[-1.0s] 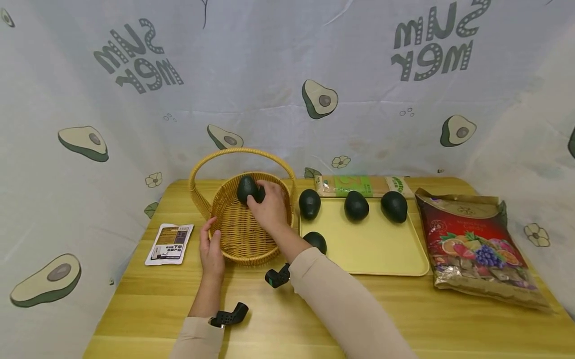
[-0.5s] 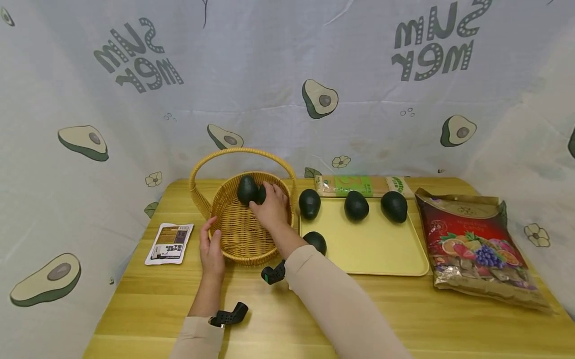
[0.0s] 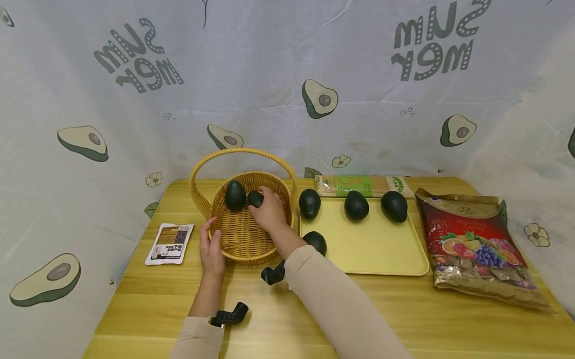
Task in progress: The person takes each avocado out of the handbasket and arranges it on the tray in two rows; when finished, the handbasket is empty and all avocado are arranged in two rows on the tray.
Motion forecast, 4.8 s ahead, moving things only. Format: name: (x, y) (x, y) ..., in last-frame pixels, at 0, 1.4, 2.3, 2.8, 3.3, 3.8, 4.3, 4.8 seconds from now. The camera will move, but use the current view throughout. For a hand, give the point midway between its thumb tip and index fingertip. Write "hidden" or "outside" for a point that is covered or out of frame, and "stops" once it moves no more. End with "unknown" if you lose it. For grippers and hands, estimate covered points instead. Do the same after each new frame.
dark green avocado: (256, 199) (258, 218) (319, 225) (348, 229) (362, 243) (365, 253) stops
right hand: (264, 196) (263, 209) (328, 216) (356, 217) (367, 236) (369, 245) stops

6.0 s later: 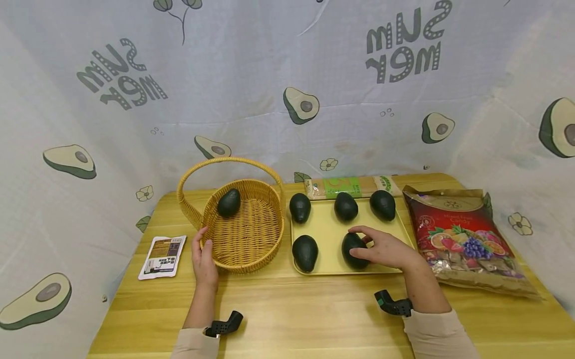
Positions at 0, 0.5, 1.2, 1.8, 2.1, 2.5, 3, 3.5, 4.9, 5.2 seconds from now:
dark green avocado: (229, 203) (229, 203) (229, 203) (229, 203) (229, 203) (229, 203) (229, 203) (228, 204) (221, 216) (221, 215)
right hand: (360, 244) (362, 240) (350, 225) (280, 242) (254, 231) (241, 214) (237, 206) (231, 202) (228, 209) (227, 207)

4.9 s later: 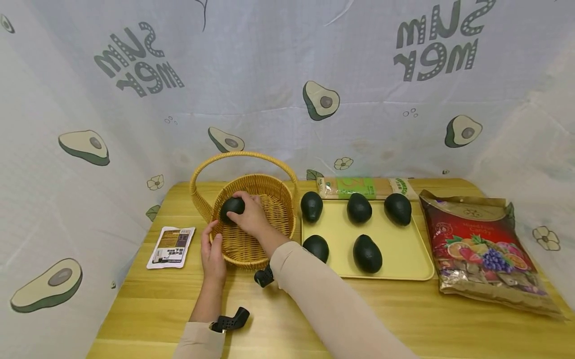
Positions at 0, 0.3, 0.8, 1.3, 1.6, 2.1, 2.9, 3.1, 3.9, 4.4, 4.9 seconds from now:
dark green avocado: (232, 210) (231, 210) (235, 197) (250, 210) (262, 216) (288, 219) (357, 219) (370, 224) (415, 246) (421, 253) (424, 257)
right hand: (239, 204) (238, 202) (242, 190) (257, 201) (268, 210) (292, 215) (360, 208) (375, 211) (420, 237) (424, 247) (427, 249)

